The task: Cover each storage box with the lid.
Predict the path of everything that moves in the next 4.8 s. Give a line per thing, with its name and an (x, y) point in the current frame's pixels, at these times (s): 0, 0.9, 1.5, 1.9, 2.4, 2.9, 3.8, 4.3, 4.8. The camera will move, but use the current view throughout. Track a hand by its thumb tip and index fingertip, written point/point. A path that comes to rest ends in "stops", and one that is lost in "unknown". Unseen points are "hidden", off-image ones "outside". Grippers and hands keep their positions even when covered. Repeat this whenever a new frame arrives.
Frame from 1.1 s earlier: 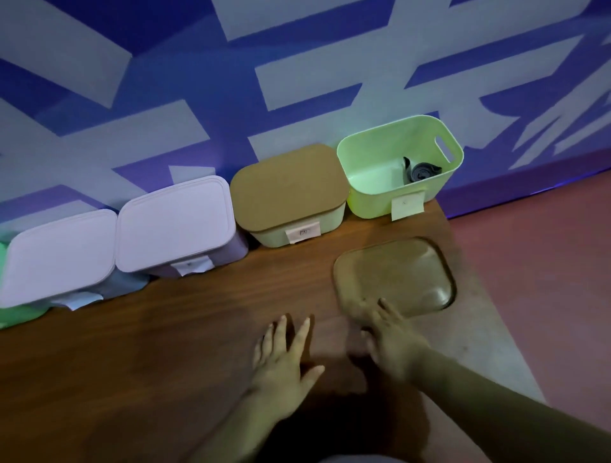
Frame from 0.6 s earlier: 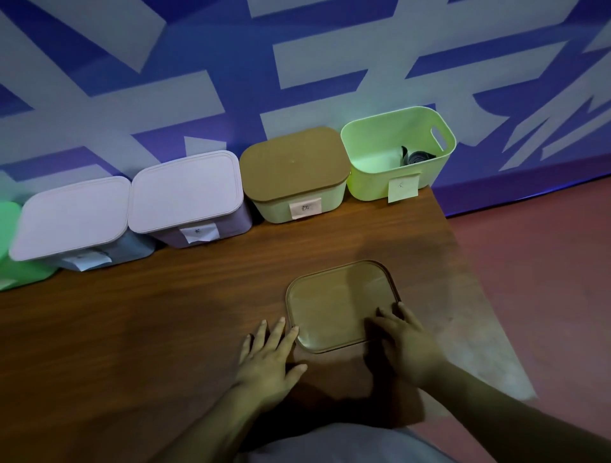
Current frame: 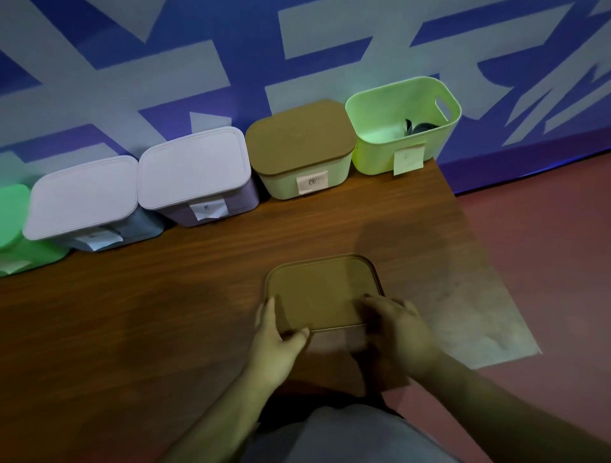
brown plastic lid: (323, 293) (316, 282) (330, 266) (404, 229) (451, 214) (445, 142) (409, 103) (404, 102) (403, 104)
left hand: (306, 326)/(271, 293) (280, 331)/(269, 286) (306, 267)/(282, 259) (346, 212)/(323, 214) (446, 239)/(406, 193) (448, 166)/(403, 135) (413, 130)/(376, 110) (403, 133)/(375, 110) (399, 126)/(378, 109)
right hand: (376, 336)/(363, 298) (351, 313)/(358, 283) (382, 292)/(374, 249) (449, 225)/(445, 203) (493, 185)/(492, 174) (478, 135)/(486, 116) (434, 112)/(436, 89) (429, 105)/(429, 84) (428, 106)/(428, 87)

